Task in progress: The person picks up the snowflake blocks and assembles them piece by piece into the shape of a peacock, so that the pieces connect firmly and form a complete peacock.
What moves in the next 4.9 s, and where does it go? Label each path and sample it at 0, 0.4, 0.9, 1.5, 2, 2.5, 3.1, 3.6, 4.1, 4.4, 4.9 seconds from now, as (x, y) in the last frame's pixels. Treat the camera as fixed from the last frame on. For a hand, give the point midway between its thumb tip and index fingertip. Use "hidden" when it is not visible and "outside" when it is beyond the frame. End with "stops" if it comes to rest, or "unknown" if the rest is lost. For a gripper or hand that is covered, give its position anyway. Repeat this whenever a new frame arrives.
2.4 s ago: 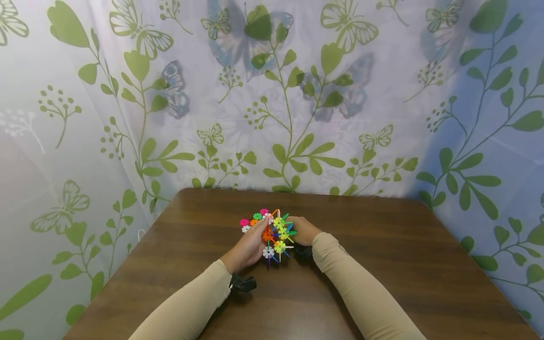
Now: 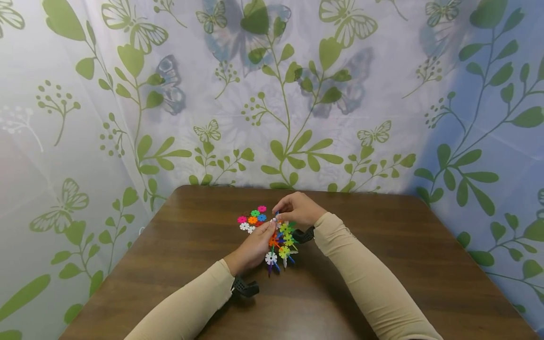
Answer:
multicolored snowflake block peacock assembly: (281, 244) (278, 238) (275, 230) (270, 226) (273, 226) (276, 226) (300, 234) (307, 236) (310, 237) (311, 236) (315, 236)
blue snowflake block: (277, 216) (272, 211) (263, 207) (252, 205) (252, 206) (253, 210) (283, 214) (292, 217) (296, 217) (297, 216) (301, 216)
left hand: (283, 222) (275, 217) (267, 212) (259, 209) (261, 209) (267, 213) (296, 224) (302, 227) (303, 230) (302, 230) (307, 230)
right hand: (280, 216) (277, 205) (294, 225) (283, 243) (288, 239) (294, 237) (315, 248) (318, 249) (319, 251) stops

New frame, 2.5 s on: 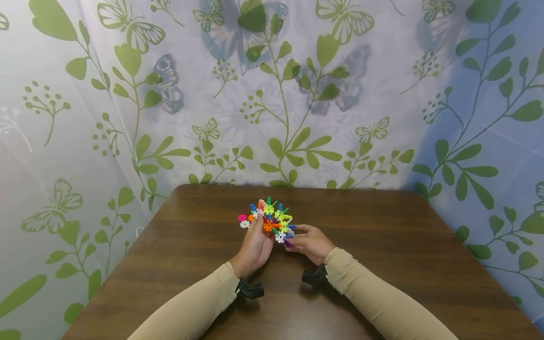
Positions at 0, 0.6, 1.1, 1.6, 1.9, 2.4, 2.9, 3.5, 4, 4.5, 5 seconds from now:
multicolored snowflake block peacock assembly: (275, 223) (300, 231) (307, 233) (310, 233) stops
blue snowflake block: (252, 208) (282, 211) (291, 214) (295, 215) (296, 214) (301, 214) stops
left hand: (267, 211) (295, 221) (302, 224) (302, 228) (302, 227) (307, 227) (283, 230) (255, 228) (259, 235) stops
right hand: (294, 234) (314, 245) (318, 246) (319, 248) (319, 250) (321, 250) (326, 252) (302, 230) (266, 238) (269, 239) (267, 234)

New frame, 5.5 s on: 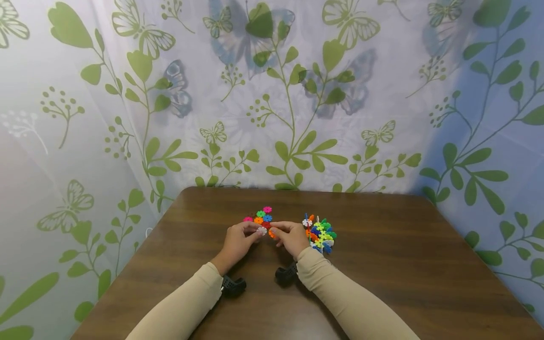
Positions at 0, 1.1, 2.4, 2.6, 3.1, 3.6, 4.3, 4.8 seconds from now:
white snowflake block: (262, 231) (263, 232) (253, 222) (256, 224) (263, 230) stops
orange snowflake block: (273, 233) (271, 233) (261, 223) (264, 225) (272, 231) stops
red snowflake block: (266, 225) (266, 225) (266, 225) (270, 226) (278, 231) stops
left hand: (266, 232) (269, 233) (259, 221) (261, 225) (270, 232) stops

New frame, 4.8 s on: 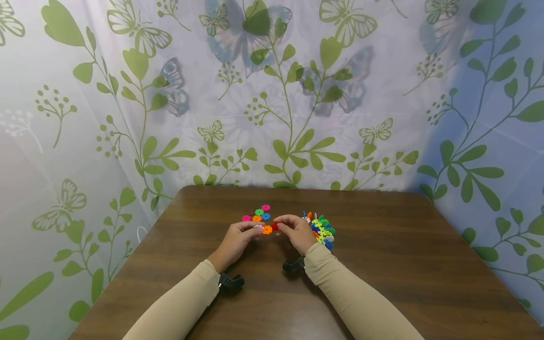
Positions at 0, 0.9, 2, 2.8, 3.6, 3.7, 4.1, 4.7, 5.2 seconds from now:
red snowflake block: (275, 227) (274, 229) (264, 218) (265, 220) (267, 221) stops
blue snowflake block: (265, 216) (265, 216) (265, 216) hidden (270, 230) stops

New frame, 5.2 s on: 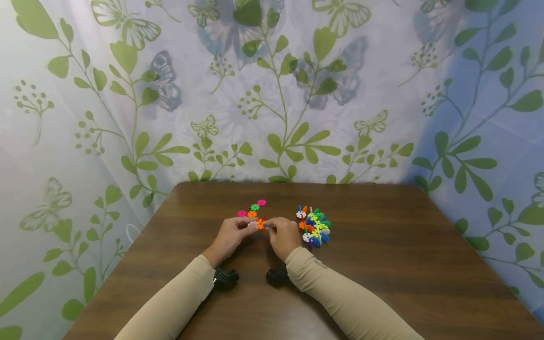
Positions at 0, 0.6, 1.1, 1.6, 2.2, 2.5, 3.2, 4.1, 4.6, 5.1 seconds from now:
white snowflake block: (252, 224) (245, 215) (240, 214) (241, 215) (248, 215) (250, 216) (256, 220) (256, 219) (257, 221) (260, 223)
orange snowflake block: (260, 225) (251, 215) (247, 216) (249, 217) (253, 220) (254, 223) (258, 229) (257, 227) (259, 229) (262, 230)
blue snowflake block: (267, 225) (258, 216) (253, 220) (254, 222) (257, 227) (257, 229) (259, 236) (258, 234) (260, 236) (262, 238)
pink snowflake block: (262, 202) (262, 202) (259, 204) (264, 213) (269, 218) (267, 215) (264, 221) (263, 219) (265, 220) (268, 223)
left hand: (263, 225) (253, 213) (248, 212) (249, 214) (254, 215) (256, 217) (261, 224) (261, 223) (262, 224) (265, 226)
right hand: (269, 227) (272, 222) (264, 208) (269, 217) (271, 219) (270, 215) (268, 221) (281, 219) (337, 218) (333, 224)

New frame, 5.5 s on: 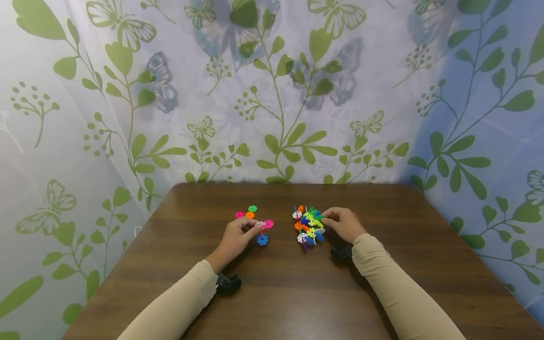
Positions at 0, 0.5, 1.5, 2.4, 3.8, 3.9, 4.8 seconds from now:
multicolored snowflake block peacock assembly: (309, 227) (303, 226) (297, 225) (298, 224) (296, 228) stops
white snowflake block: (260, 225) (269, 224) (278, 218) stops
orange snowflake block: (262, 232) (268, 232) (276, 226) stops
blue snowflake block: (263, 240) (267, 238) (275, 232) stops
pink snowflake block: (268, 225) (276, 224) (285, 220) stops
left hand: (266, 227) (275, 227) (284, 220) stops
right hand: (326, 220) (317, 214) (303, 207) (307, 211) (300, 218) stops

